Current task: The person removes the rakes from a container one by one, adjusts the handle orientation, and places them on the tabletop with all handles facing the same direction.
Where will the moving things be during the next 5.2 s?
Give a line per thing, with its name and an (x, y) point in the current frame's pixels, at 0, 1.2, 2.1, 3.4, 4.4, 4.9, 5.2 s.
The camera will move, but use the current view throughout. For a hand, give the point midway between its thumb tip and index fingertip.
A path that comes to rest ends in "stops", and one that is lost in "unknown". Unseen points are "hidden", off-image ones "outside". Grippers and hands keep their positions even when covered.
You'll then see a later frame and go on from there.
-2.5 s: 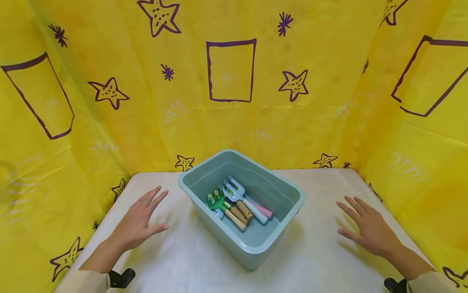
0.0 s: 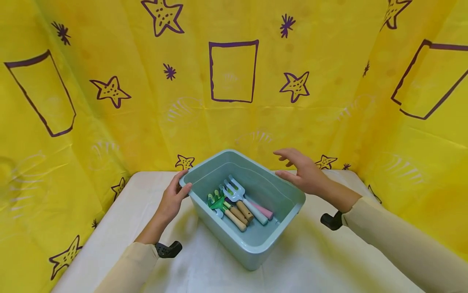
right hand: (273, 164) (242, 163) (225, 175) (234, 200) (233, 203) stops

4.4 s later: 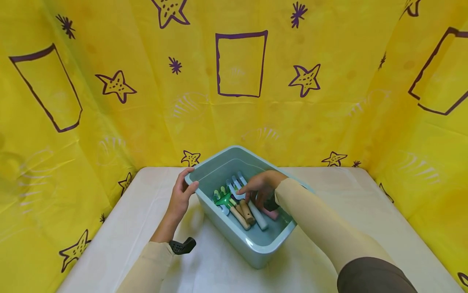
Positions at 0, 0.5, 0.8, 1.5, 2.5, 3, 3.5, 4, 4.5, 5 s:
light blue plastic rake: (248, 200) (245, 200) (247, 198) (249, 188) (259, 167) (281, 156) (306, 161) (321, 177) (319, 193) (317, 198)
right hand: (239, 200) (237, 201) (238, 201) (245, 189) (259, 169) (280, 159) (304, 165) (319, 180) (321, 198) (317, 204)

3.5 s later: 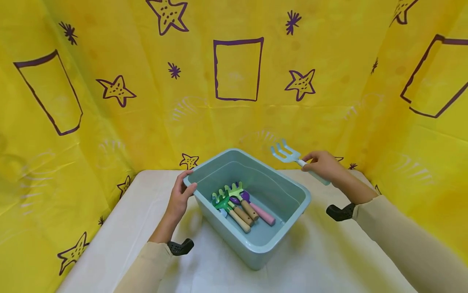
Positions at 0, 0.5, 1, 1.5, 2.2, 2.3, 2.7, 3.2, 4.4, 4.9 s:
light blue plastic rake: (300, 162) (317, 178) (316, 194) (314, 198) (313, 201) (313, 200) (314, 194) (313, 189) (301, 187) (301, 187)
right hand: (300, 167) (315, 182) (317, 199) (314, 205) (320, 220) (320, 219) (318, 211) (316, 205) (305, 163) (283, 145)

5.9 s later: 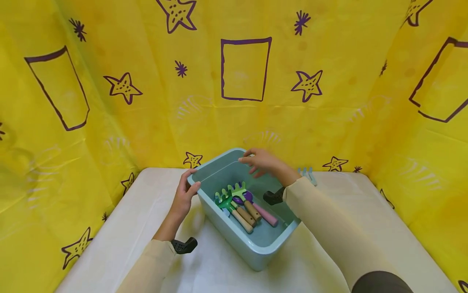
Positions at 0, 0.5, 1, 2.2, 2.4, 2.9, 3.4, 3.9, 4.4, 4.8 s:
light green rake with wooden handle: (246, 201) (246, 201) (246, 201) (248, 191) (248, 189) (248, 181) (258, 166) (279, 158) (305, 165) (322, 176)
right hand: (238, 159) (234, 175) (235, 190) (244, 195) (243, 195) (244, 185) (258, 169) (280, 164) (306, 170) (320, 182)

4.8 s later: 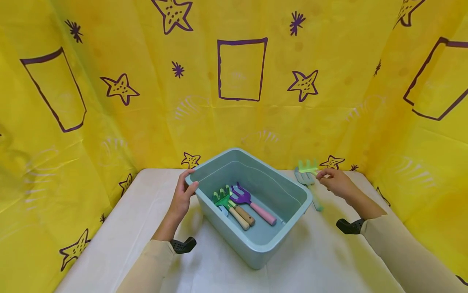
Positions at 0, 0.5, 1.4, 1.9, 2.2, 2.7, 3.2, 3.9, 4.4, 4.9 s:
light green rake with wooden handle: (318, 175) (333, 188) (335, 200) (336, 201) (333, 196) (329, 187) stops
right hand: (317, 180) (331, 193) (337, 210) (341, 216) (336, 208) (330, 193) (331, 192) (320, 165) (289, 149) (256, 153)

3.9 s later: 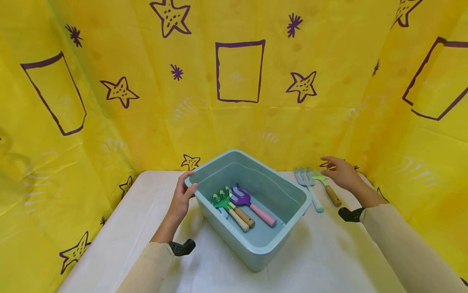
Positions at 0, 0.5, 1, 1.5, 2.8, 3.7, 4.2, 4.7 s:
purple rake with pink handle: (252, 207) (252, 207) (252, 207) (252, 207) (250, 206) (249, 198) (245, 193) (246, 189)
right hand: (319, 166) (288, 150) (255, 154) (237, 174) (239, 211) (241, 206) (244, 194) (245, 190)

